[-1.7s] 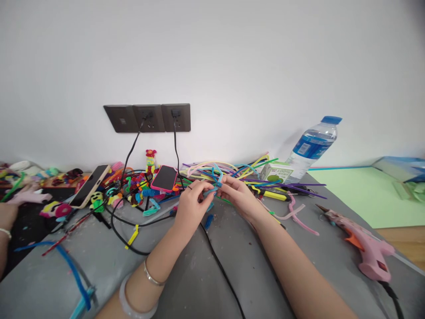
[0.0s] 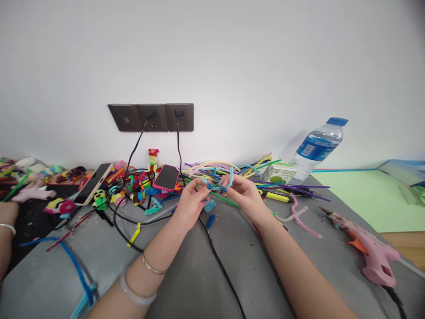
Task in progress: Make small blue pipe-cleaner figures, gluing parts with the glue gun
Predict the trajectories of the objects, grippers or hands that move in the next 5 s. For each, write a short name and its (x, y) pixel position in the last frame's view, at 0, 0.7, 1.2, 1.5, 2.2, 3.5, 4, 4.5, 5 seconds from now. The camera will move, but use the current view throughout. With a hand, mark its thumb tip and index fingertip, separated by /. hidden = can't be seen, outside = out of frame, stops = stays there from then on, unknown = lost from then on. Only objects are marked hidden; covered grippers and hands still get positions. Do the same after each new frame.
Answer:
light blue pipe cleaner: (222, 186) (221, 195) (222, 189) (222, 186) (222, 184) (219, 186) (218, 187) (213, 185) (214, 186)
left hand: (214, 185)/(205, 187) (226, 207)/(216, 207) (223, 197)/(221, 196) (217, 197)/(217, 199) (215, 193)/(219, 199) (210, 189)/(212, 189) (214, 186)/(209, 183) stops
right hand: (221, 188)/(222, 188) (222, 197)/(222, 197) (223, 185)/(224, 184) (223, 184)/(225, 184) (221, 183)/(223, 184) (220, 188)/(218, 187) (217, 189)/(219, 190) (216, 189)/(214, 193) (216, 190)/(215, 193)

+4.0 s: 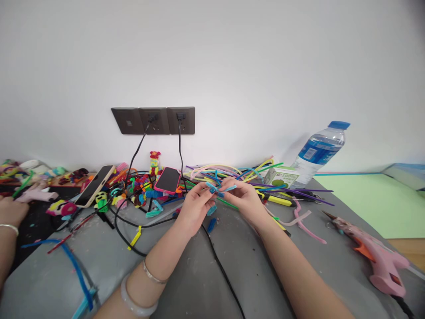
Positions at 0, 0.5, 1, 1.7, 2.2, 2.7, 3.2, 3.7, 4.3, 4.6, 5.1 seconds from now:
light blue pipe cleaner: (219, 191) (214, 188) (216, 189) (217, 192) (219, 198) (219, 205) (219, 208) (220, 195) stops
left hand: (216, 189)/(211, 186) (214, 189)/(213, 184) (216, 191)/(213, 187) (215, 191)/(213, 190) (219, 200)/(217, 198) (220, 209)/(217, 208) (220, 209)/(219, 211) (222, 198)/(222, 209) (221, 199)/(221, 209) (220, 198)/(223, 208) (220, 198)/(224, 207)

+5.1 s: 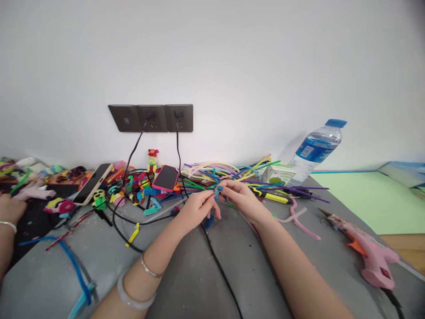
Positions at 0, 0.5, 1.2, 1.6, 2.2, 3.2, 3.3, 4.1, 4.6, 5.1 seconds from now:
left hand: (218, 196)/(222, 205) (217, 191)/(220, 199) (216, 193)/(218, 203) (215, 192)/(217, 202) (212, 195)/(212, 204) (209, 191)/(215, 191) stops
right hand: (218, 186)/(220, 194) (218, 188)/(213, 189) (217, 189)/(212, 189) (216, 190)/(214, 186) (216, 190)/(214, 191) (216, 187)/(216, 187) stops

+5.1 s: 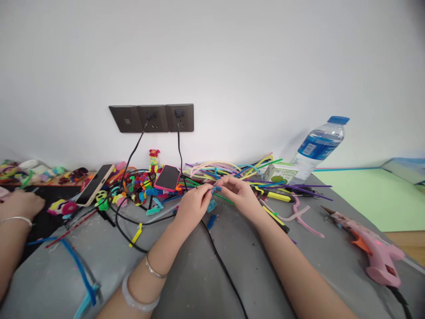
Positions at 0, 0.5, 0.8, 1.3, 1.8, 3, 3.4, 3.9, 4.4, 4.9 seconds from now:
light blue pipe cleaner: (215, 188) (224, 178) (223, 177) (217, 183) (211, 190) (231, 213) stops
folded light blue pipe-cleaner piece: (212, 205) (211, 205) (212, 197) (209, 188) (205, 185) (213, 188) (215, 191) (208, 184) stops
pink glue gun: (371, 243) (371, 243) (371, 243) (371, 243) (371, 243) (369, 240) (393, 247) (310, 187) (240, 184) (239, 187)
left hand: (210, 192)/(215, 191) (212, 208)/(211, 203) (211, 200)/(215, 195) (211, 195)/(212, 185) (209, 189)/(203, 184) (214, 195)/(206, 189) (216, 198)/(213, 186) (209, 188)/(204, 180) (208, 186)/(200, 180) (209, 187)/(201, 182)
right hand: (217, 187)/(217, 187) (229, 175)/(230, 177) (229, 175)/(229, 177) (221, 182)/(223, 183) (217, 187)/(216, 190) (375, 252)/(402, 277) (369, 248)/(378, 262) (309, 200)/(306, 214) (245, 192)/(239, 205) (241, 196)/(236, 207)

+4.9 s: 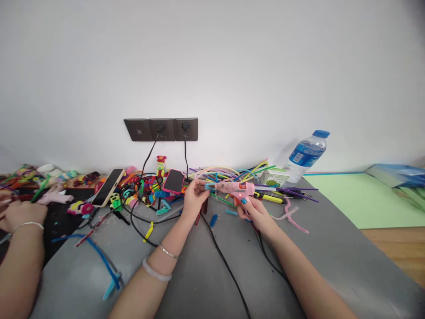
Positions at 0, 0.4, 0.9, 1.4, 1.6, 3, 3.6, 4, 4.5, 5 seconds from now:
light blue pipe cleaner: (231, 213) (231, 213) (231, 213) (231, 213) (231, 213) (231, 213) (226, 206) (227, 185) (220, 192) (220, 193)
pink glue gun: (238, 191) (239, 190) (240, 189) (242, 188) (246, 186) (341, 236) stops
left hand: (212, 190)/(205, 186) (211, 191)/(204, 185) (209, 189)/(203, 185) (209, 189)/(201, 185) (208, 188)/(201, 184) (211, 191)/(206, 185) (214, 192)/(211, 184) (214, 190)/(211, 184) (216, 193)/(214, 187) (217, 194)/(214, 188)
right hand: (240, 198)/(236, 208) (240, 199)/(238, 209) (241, 198)/(243, 210) (241, 198)/(245, 210) (247, 193)/(245, 205) (342, 237)/(346, 244) (232, 205)/(230, 208) (229, 187)/(231, 190) (222, 191)/(223, 194) (221, 192)/(223, 196)

